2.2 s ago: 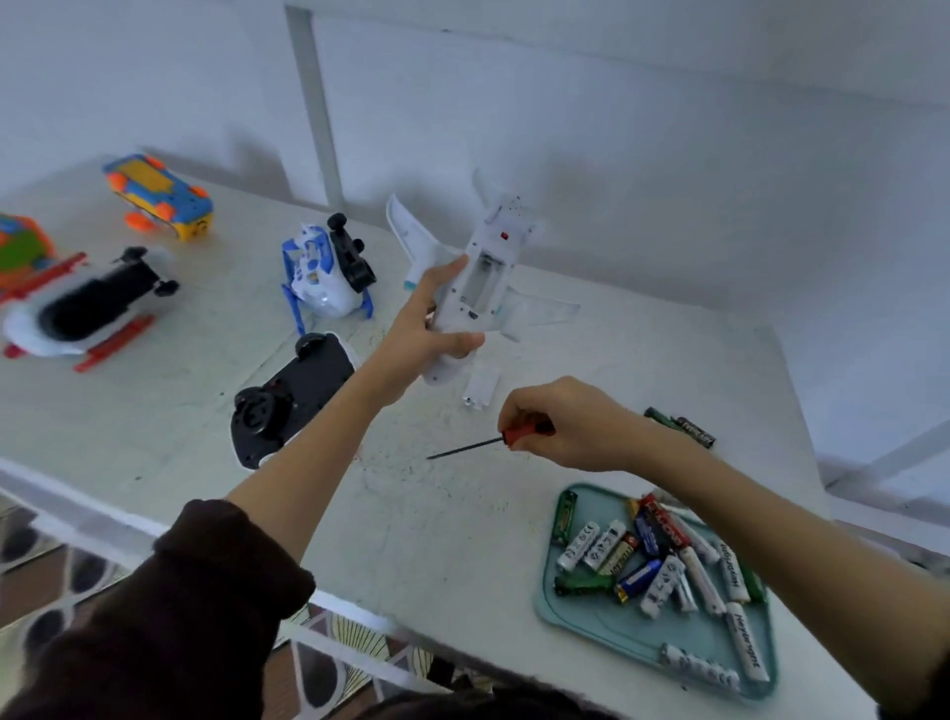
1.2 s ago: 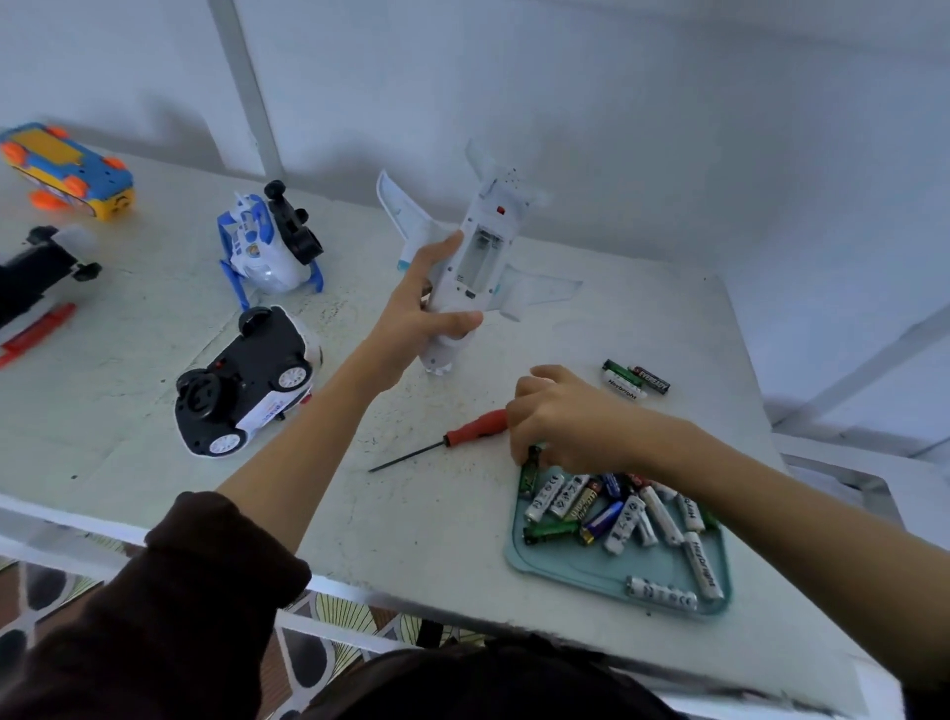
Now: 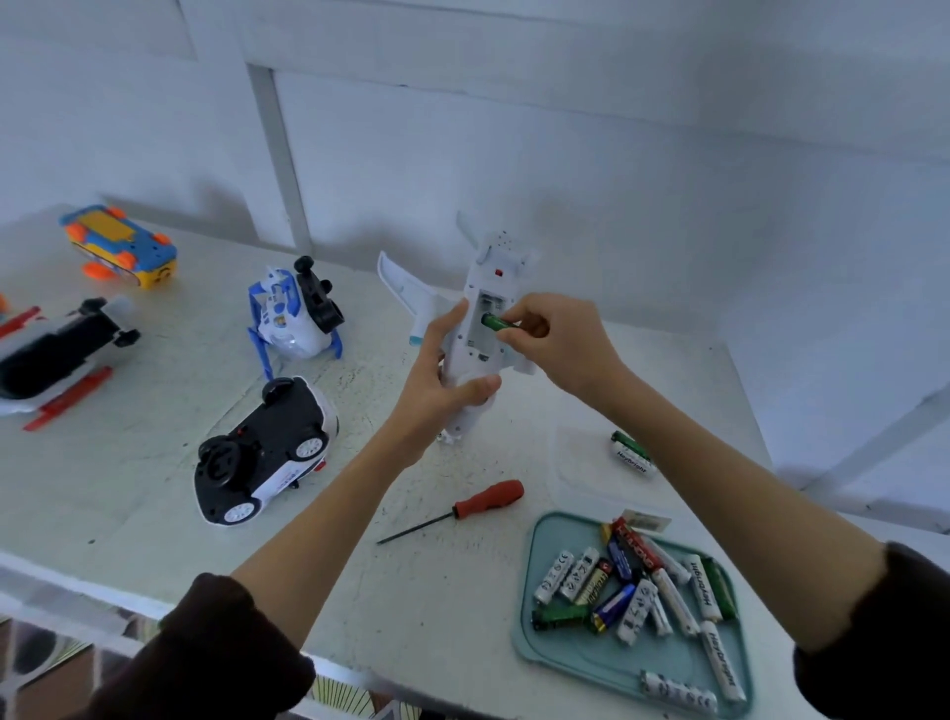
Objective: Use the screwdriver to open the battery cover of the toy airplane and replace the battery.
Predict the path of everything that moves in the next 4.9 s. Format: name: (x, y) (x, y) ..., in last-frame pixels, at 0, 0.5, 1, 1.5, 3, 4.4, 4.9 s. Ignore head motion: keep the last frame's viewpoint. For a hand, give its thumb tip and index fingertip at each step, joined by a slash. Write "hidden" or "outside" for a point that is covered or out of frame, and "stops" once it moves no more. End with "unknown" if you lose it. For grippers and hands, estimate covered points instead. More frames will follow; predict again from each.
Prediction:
white toy airplane: (484, 327) (495, 317) (499, 312) (509, 318) (506, 337) (508, 329) (518, 331)
green battery: (494, 322) (498, 306) (497, 307) (508, 313) (504, 333) (506, 322) (517, 323)
white printed battery: (554, 576) (554, 576) (554, 576) (554, 576) (561, 392) (520, 320) (531, 320)
left hand: (498, 381)/(469, 304) (507, 373)/(490, 294) (511, 369)/(492, 290) (526, 382)/(504, 302) (516, 393)/(492, 315) (516, 387)/(502, 310) (529, 392)/(509, 313)
right hand: (501, 330)/(504, 329) (499, 318)/(515, 329) (504, 321)/(510, 325) (515, 317)/(534, 333) (552, 403)/(563, 380) (518, 349)/(511, 345) (525, 350)/(513, 343)

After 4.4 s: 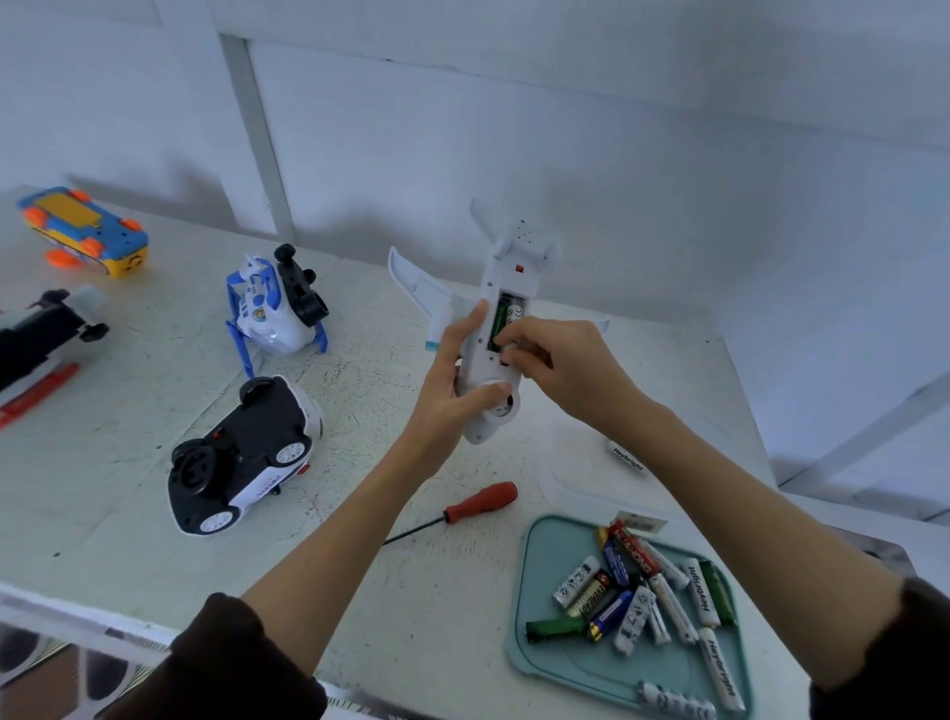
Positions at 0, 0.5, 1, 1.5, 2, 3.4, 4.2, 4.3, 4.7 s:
white toy airplane: (502, 327) (512, 329) (514, 344) (512, 362) (502, 350) (506, 328) (391, 272) (368, 265) (336, 273)
green battery: (499, 319) (511, 320) (507, 337) (506, 354) (496, 344) hidden hidden hidden hidden
white printed battery: (514, 316) (526, 316) (521, 343) (520, 361) (510, 349) hidden (398, 268) (374, 261) (341, 269)
white printed battery: (576, 580) (576, 580) (576, 580) (580, 585) (543, 443) (503, 322) (381, 268) (357, 261) (323, 270)
left hand: (510, 388)/(494, 307) (523, 395)/(503, 309) (517, 403)/(501, 321) (514, 418)/(495, 338) (508, 407)/(487, 325) (521, 394)/(493, 310) (414, 335)/(367, 254) (393, 330)/(341, 250) (368, 340)/(311, 258)
right hand: (512, 347)/(504, 343) (519, 348)/(506, 340) (553, 459)/(547, 457) (579, 592)/(547, 575) (532, 435)/(515, 427) (504, 308)/(515, 311) (478, 321)/(476, 322) (466, 357)/(468, 357) (426, 416)/(433, 397)

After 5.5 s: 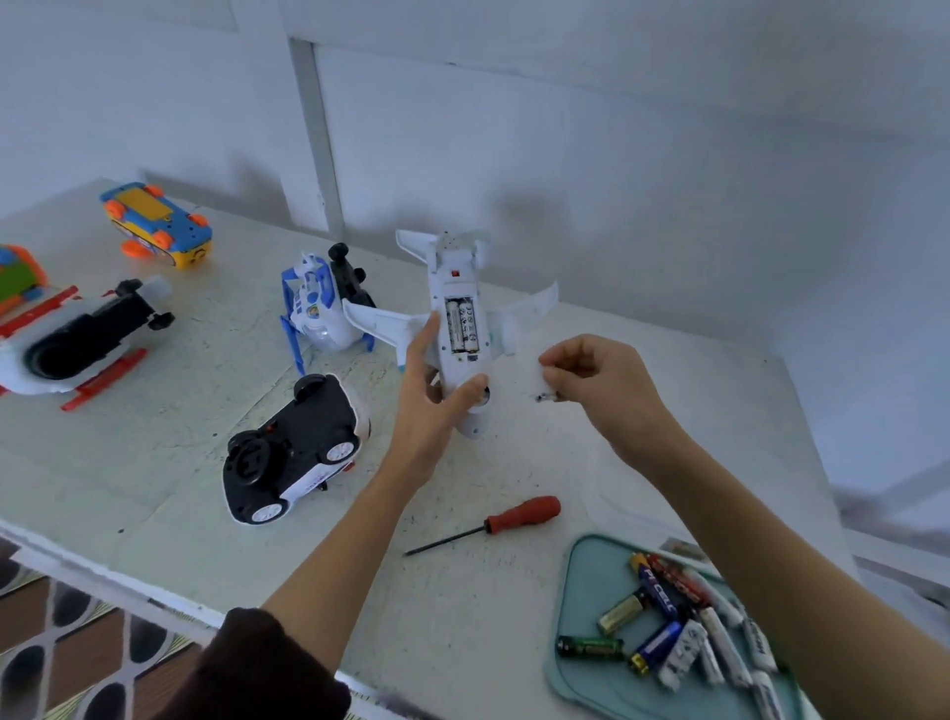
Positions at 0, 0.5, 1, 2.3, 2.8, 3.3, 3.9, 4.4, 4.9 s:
white toy airplane: (462, 327) (466, 347) (467, 347) (466, 347) (467, 349) (468, 352) (464, 354) (471, 352) (473, 352)
red-handled screwdriver: (488, 526) (488, 526) (488, 526) (488, 526) (488, 526) (488, 526) (501, 488) (526, 366) (535, 375)
white printed battery: (454, 327) (461, 347) hidden hidden hidden hidden hidden hidden hidden
white battery cover: (543, 380) (480, 348) (469, 346) (468, 344) (468, 345) (469, 349) (464, 351) (472, 348) (475, 349)
left hand: (483, 378)/(438, 314) (486, 399)/(447, 335) (486, 401)/(450, 337) (483, 401)/(449, 339) (484, 403)/(451, 339) (488, 400)/(450, 336) (487, 399)/(448, 339) (486, 405)/(451, 340) (495, 403)/(454, 337)
right hand: (546, 371)/(540, 361) (490, 369)/(486, 346) (483, 364)/(475, 345) (487, 372)/(479, 348) (478, 372)/(479, 352) (515, 491)/(494, 475) (524, 481)/(495, 480) (551, 371)/(529, 363) (560, 376)/(538, 369)

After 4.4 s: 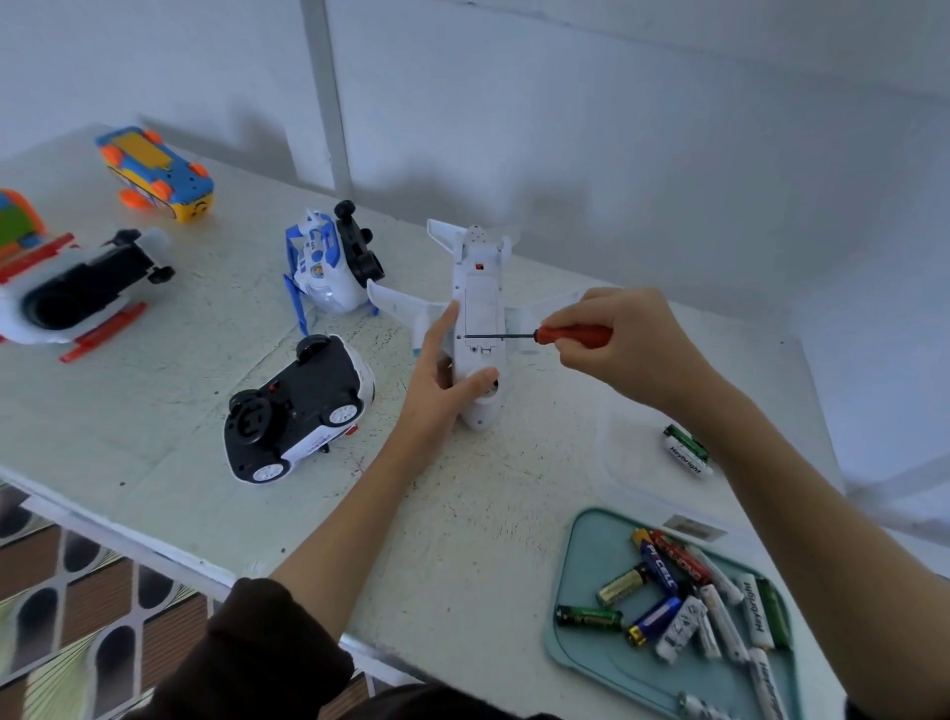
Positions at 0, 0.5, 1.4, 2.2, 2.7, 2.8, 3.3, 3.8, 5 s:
red-handled screwdriver: (537, 336) (546, 345) (522, 326) (513, 313) (516, 307) (510, 308) (508, 307) (496, 313) (487, 312)
right hand: (563, 341)/(540, 332) (572, 347)/(549, 339) (530, 312)/(510, 303) (497, 273)/(508, 252) (524, 278)/(516, 262) (538, 288)/(505, 272) (517, 288)/(509, 287) (517, 297)/(491, 310) (467, 295)/(466, 269)

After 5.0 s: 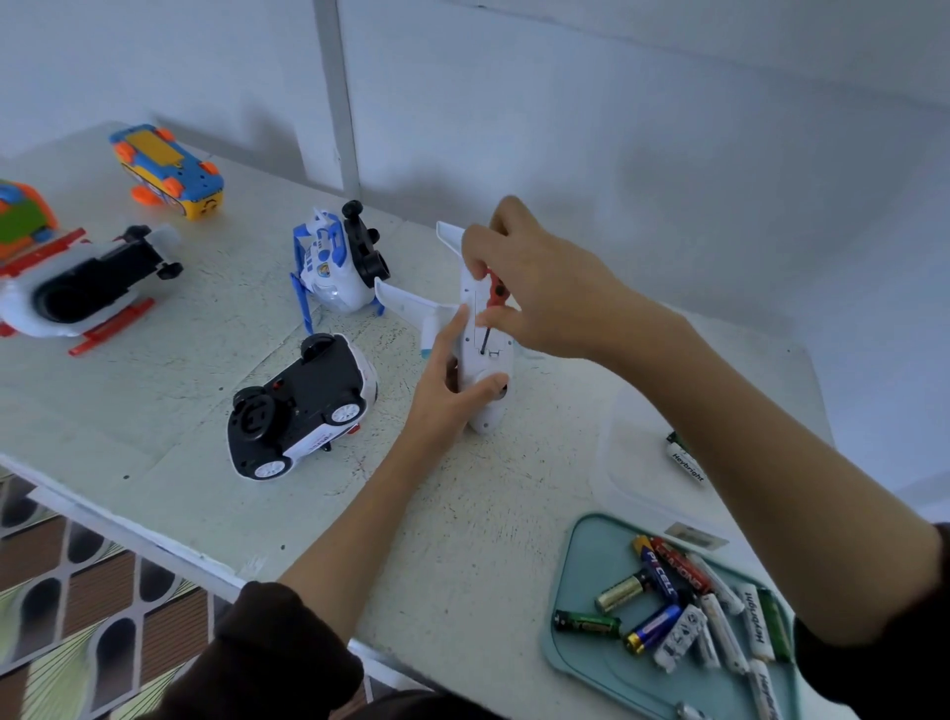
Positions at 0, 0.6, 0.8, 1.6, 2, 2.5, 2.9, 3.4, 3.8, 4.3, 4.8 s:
white toy airplane: (487, 327) (487, 324) (487, 324) (489, 324) (503, 328) (531, 303) (529, 278) (553, 272) (564, 294) (569, 303) (570, 304)
red-handled screwdriver: (491, 315) (524, 320) (555, 325) (507, 522) stops
left hand: (507, 381)/(473, 310) (509, 378)/(472, 306) (508, 379)/(472, 307) (508, 378)/(472, 304) (528, 379)/(493, 304) (541, 362)/(471, 240) (546, 344)/(471, 239) (567, 341)/(493, 284) (559, 367)/(508, 281) (563, 370)/(515, 290) (557, 374)/(509, 292)
right hand: (472, 297)/(471, 271) (516, 300)/(552, 292) (553, 315)/(564, 313) (514, 506)/(496, 504) (509, 414)/(502, 411) (499, 263)/(482, 206) (475, 261)/(485, 195) (599, 278)/(623, 243) (595, 325)/(610, 297) (598, 332)/(612, 305) (613, 317)/(639, 287)

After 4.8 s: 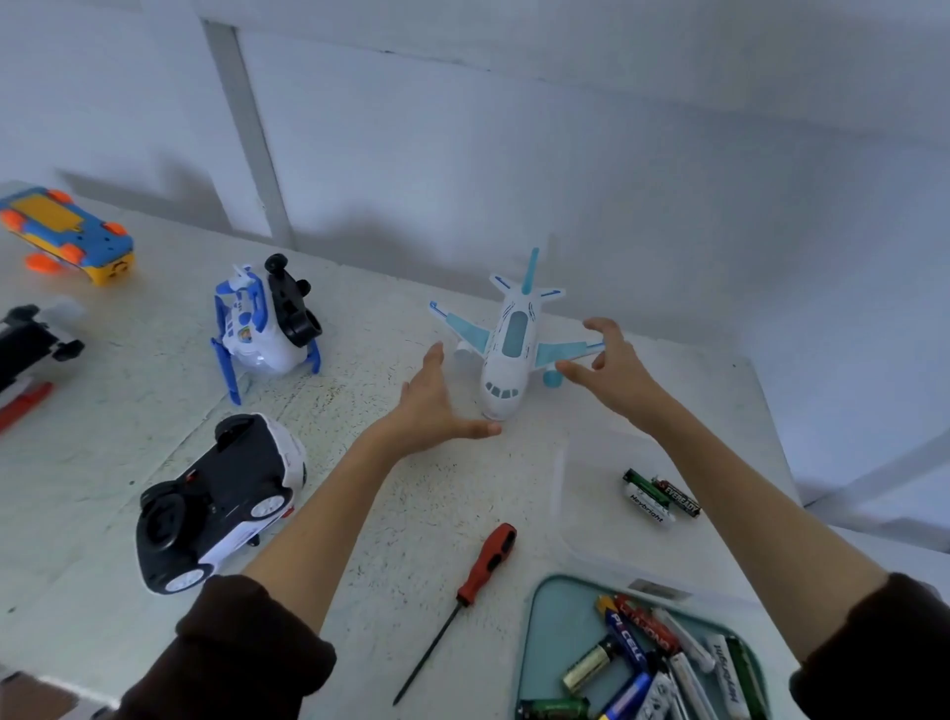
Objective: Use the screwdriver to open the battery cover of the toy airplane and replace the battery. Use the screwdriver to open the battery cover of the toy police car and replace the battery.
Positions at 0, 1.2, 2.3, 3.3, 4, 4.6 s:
red-handled screwdriver: (463, 600) (463, 600) (463, 600) (459, 599) (428, 437) (433, 437)
black and white toy police car: (220, 502) (246, 486) (385, 418) (348, 420) stops
left hand: (504, 423)/(448, 338) (253, 553)/(193, 443) (409, 456)/(370, 351) (368, 447)/(330, 373) (360, 447)/(328, 380) (361, 444)/(323, 381)
right hand: (556, 357)/(579, 321) (247, 525)/(213, 429) (379, 338)/(355, 328) (481, 585)/(458, 565) (437, 444)/(448, 434) (441, 443)/(455, 437)

